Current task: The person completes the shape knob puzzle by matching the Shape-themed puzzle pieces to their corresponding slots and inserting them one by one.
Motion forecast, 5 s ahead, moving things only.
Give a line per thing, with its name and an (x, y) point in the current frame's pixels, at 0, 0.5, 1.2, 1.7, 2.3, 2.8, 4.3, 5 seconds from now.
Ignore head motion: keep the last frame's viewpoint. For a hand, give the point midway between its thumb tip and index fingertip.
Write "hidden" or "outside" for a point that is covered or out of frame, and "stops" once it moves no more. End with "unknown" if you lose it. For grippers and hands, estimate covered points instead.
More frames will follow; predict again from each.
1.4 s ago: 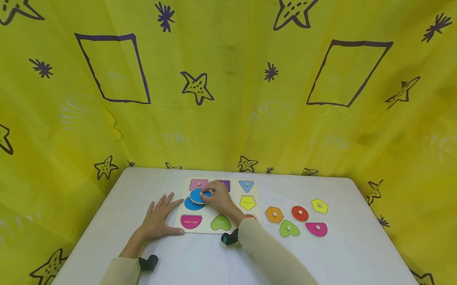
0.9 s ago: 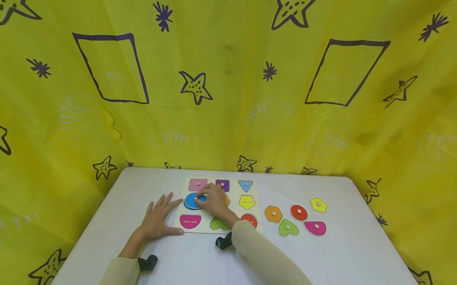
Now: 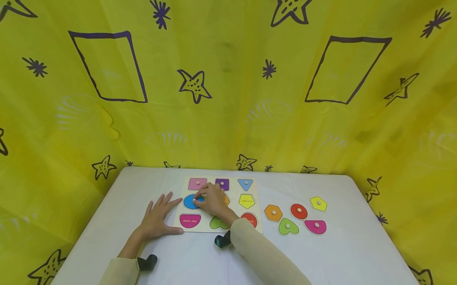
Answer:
right hand: (196, 201) (196, 201) (196, 200) (205, 190) (232, 187) (257, 185) (277, 214) (277, 214)

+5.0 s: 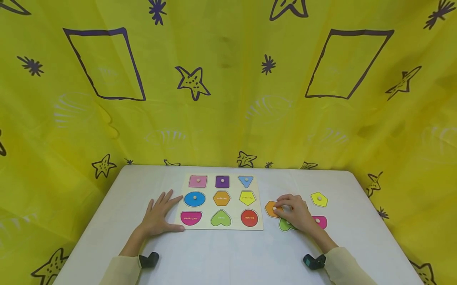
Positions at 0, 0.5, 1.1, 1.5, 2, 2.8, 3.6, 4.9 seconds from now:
orange hexagon puzzle piece: (274, 209) (274, 207) (265, 198) (250, 195) (233, 195) (222, 198) stops
right hand: (277, 211) (278, 208) (267, 198) (253, 195) (236, 196) (226, 200) stops

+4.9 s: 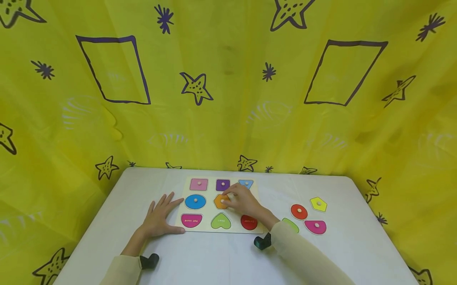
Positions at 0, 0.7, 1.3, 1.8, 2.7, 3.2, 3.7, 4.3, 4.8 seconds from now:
right hand: (226, 201) (244, 197) (267, 192) (290, 191) (323, 194) (324, 200) (323, 203) stops

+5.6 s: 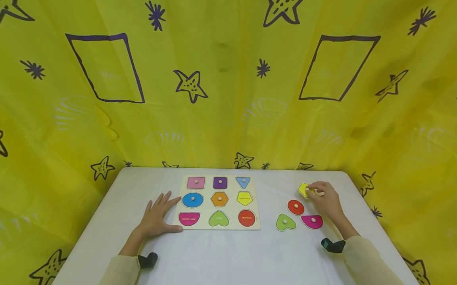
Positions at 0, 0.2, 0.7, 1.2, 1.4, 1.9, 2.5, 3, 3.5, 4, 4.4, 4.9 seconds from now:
yellow pentagon puzzle piece: (306, 191) (298, 188) (278, 186) (259, 189) (253, 192) (245, 195) stops
right hand: (311, 190) (302, 187) (281, 185) (262, 190) (256, 191) (249, 196) (248, 199) (247, 199) (249, 193) (270, 189) (292, 196) (308, 213)

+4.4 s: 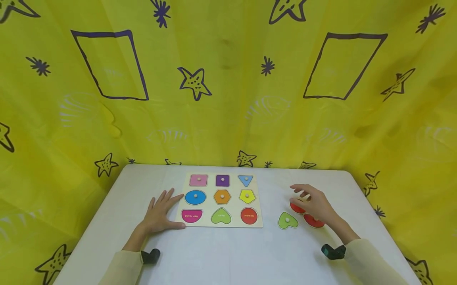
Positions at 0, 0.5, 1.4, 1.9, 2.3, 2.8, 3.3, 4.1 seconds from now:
magenta semicircle puzzle piece: (314, 221) (314, 221) (314, 220) (314, 221) (312, 220) (308, 212) (284, 202) (238, 200)
right hand: (295, 195) (311, 212) (316, 220) (316, 219) (316, 220) (311, 212) (287, 202) (240, 200)

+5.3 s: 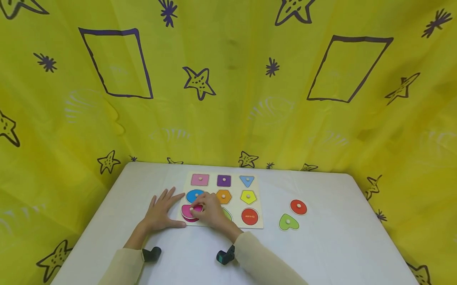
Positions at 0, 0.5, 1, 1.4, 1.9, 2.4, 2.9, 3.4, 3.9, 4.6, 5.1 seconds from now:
right hand: (193, 210) (194, 214) (194, 215) (194, 214) (208, 204) (237, 202) (265, 208) (284, 220) (290, 223) (291, 223) (283, 218)

